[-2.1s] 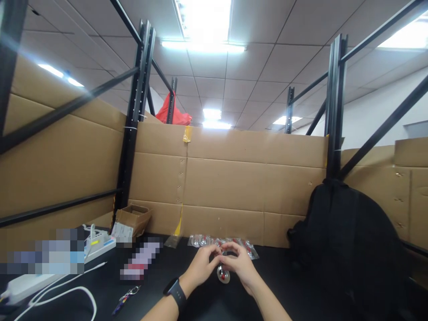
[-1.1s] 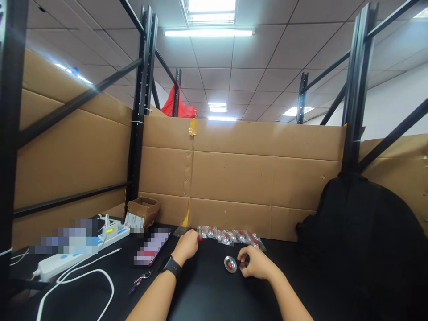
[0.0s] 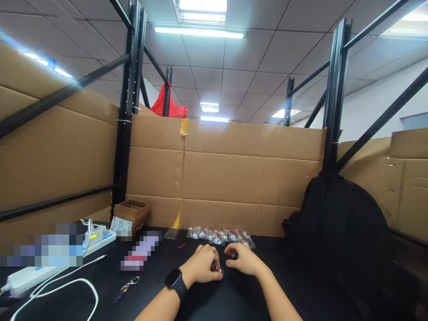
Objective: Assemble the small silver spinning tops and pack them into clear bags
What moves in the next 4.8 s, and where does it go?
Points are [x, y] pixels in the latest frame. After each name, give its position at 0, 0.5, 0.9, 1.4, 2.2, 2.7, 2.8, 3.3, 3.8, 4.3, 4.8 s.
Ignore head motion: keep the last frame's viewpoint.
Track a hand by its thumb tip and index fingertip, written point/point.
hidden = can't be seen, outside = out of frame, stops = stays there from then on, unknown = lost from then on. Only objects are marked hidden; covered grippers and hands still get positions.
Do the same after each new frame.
silver spinning top disc: [217, 270] [212, 266] [219, 245] [232, 248] [240, 263] [241, 268] [239, 271] [259, 270] [261, 270] [263, 269] [266, 269]
small red stem: [219, 256] [218, 248] [216, 241] [204, 244] [187, 248] [188, 250] [188, 251] [188, 249] hidden hidden hidden
small clear plastic bag: [247, 240] [247, 240] [247, 240] [247, 240] [247, 240] [247, 240] [247, 240] [247, 240] [244, 244] [247, 242] [219, 242]
left hand: [223, 279]/[221, 273] [209, 266]/[211, 269] [221, 246]/[221, 249] unknown
right hand: [229, 264]/[225, 255] [230, 260]/[226, 252] [216, 254]/[216, 240] [229, 259]/[228, 241] [242, 276]/[234, 261] [244, 280]/[236, 267] [244, 281]/[236, 267] [262, 275]/[256, 265] [244, 255]/[241, 247] [249, 251]/[244, 239] [221, 246]/[221, 236]

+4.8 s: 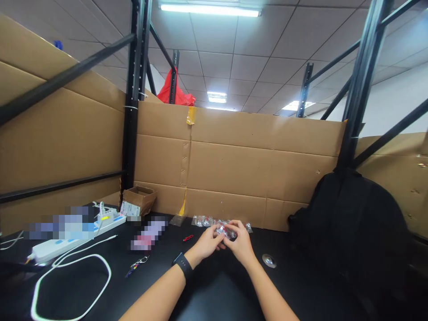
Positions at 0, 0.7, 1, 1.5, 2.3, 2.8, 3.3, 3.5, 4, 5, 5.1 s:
small clear plastic bag: [224, 232] [223, 232] [224, 227] [225, 230] [229, 232] [227, 231] [227, 246] [226, 249] [225, 251] [225, 231] [225, 230]
silver spinning top disc: [221, 230] [222, 231] [224, 226] [225, 229] [228, 232] [227, 231] [226, 241] [225, 247] [223, 250] [219, 256] [219, 256]
left hand: [226, 232]/[224, 228] [221, 223]/[222, 227] [221, 228]/[218, 216] [221, 233]/[218, 224] [227, 237]/[220, 228] [229, 242]/[221, 227] [223, 234]/[227, 228] [224, 238]/[227, 226] [225, 237]/[225, 238] [220, 228]/[219, 217] [222, 230]/[217, 215]
right hand: [225, 235]/[225, 227] [227, 231]/[225, 230] [232, 226]/[229, 220] [228, 231]/[231, 225] [232, 227]/[233, 229] [235, 227]/[234, 228] [234, 246]/[234, 246] [228, 259]/[224, 244] [224, 246]/[223, 245] [227, 233]/[228, 233] [228, 232]/[229, 234]

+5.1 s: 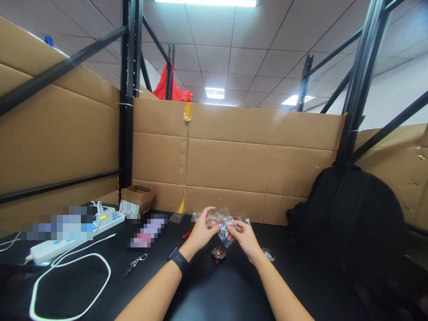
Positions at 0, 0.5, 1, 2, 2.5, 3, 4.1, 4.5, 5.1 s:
small clear plastic bag: [224, 226] [221, 229] [223, 230] [221, 220] [223, 228] [212, 213] [177, 216] stops
silver spinning top disc: [219, 251] [219, 251] [219, 251] [219, 251] [219, 251] [219, 251] [219, 251] [219, 251] [231, 238]
small red stem: hidden hidden hidden [218, 248] [218, 248] [218, 248] [218, 248] [223, 244] [228, 240]
left hand: [221, 227]/[216, 212] [216, 226]/[214, 210] [220, 226]/[225, 224] [209, 221]/[212, 208] [225, 243]/[228, 230] [204, 213]/[205, 214] [188, 216]/[182, 204] [202, 217]/[202, 212] [218, 233]/[220, 235]
right hand: [228, 228]/[228, 230] [226, 233]/[227, 228] [226, 235]/[225, 226] [232, 228]/[237, 214] [232, 225]/[235, 213] [235, 220]/[237, 212] [226, 237]/[224, 234] [218, 262]/[213, 247] [224, 249]/[223, 232]

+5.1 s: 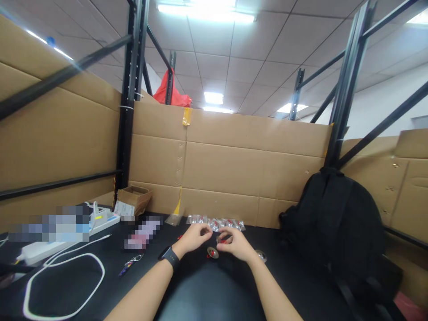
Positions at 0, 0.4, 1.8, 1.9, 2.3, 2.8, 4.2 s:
silver spinning top disc: [224, 238] [217, 230] [257, 254] [257, 254] [252, 249] hidden hidden
silver spinning top disc: [212, 252] [212, 252] [212, 252] [212, 252] [214, 254] [214, 253] [249, 247]
small red stem: [221, 240] [214, 228] [192, 229] [191, 230] [187, 235] [187, 235] hidden
small red stem: [209, 257] [209, 257] [209, 257] [209, 257] [210, 257] [212, 258] [187, 235]
left hand: [211, 234]/[213, 236] [217, 234]/[218, 235] [193, 233]/[195, 233] [199, 235]/[202, 235] [215, 258]/[216, 257] [211, 252]/[212, 256] [183, 239]/[187, 234]
right hand: [217, 249]/[217, 233] [216, 234]/[218, 225] [258, 260]/[254, 250] [257, 258]/[254, 249] [252, 251]/[249, 243] [229, 242]/[226, 232] [250, 255]/[249, 243]

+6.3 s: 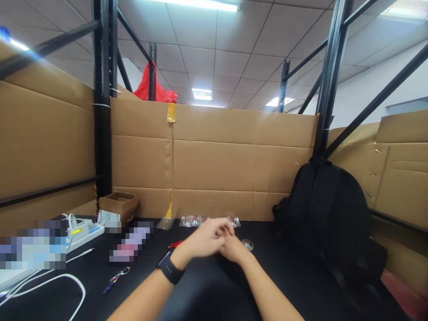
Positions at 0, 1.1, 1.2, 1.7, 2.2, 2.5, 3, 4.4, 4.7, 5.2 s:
silver spinning tops with red stems: hidden [212, 234] [212, 233] [207, 236] [213, 235] [215, 236] [212, 228] [215, 246] [214, 245] [215, 249]
left hand: [222, 247]/[233, 242] [209, 229]/[206, 226] [208, 227]/[205, 224] [207, 224]/[207, 224] [220, 238]/[218, 230] [219, 239]/[216, 231] [208, 224]/[208, 221] [211, 228]/[205, 216] [211, 229]/[213, 226] [212, 232]/[211, 211]

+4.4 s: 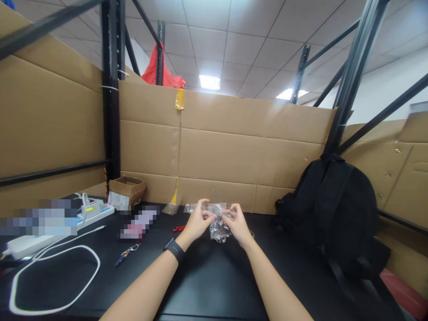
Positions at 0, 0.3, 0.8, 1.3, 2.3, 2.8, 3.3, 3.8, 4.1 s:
small clear plastic bag: [218, 221] [218, 223] [220, 215] [220, 218] [221, 215] [190, 196] [174, 205] stops
left hand: [216, 216]/[210, 204] [216, 216]/[218, 214] [216, 219]/[216, 200] [212, 215]/[211, 198] [217, 224]/[222, 220] [185, 196]/[186, 197] [172, 204]/[171, 206] [177, 202]/[175, 202] [177, 213]/[179, 212]
right hand: [222, 216]/[229, 213] [221, 218]/[220, 215] [226, 218]/[230, 196] [221, 219]/[228, 207] [226, 218]/[231, 214] [226, 212]/[227, 212] [223, 217]/[224, 212] [224, 222]/[223, 218] [225, 228]/[221, 225]

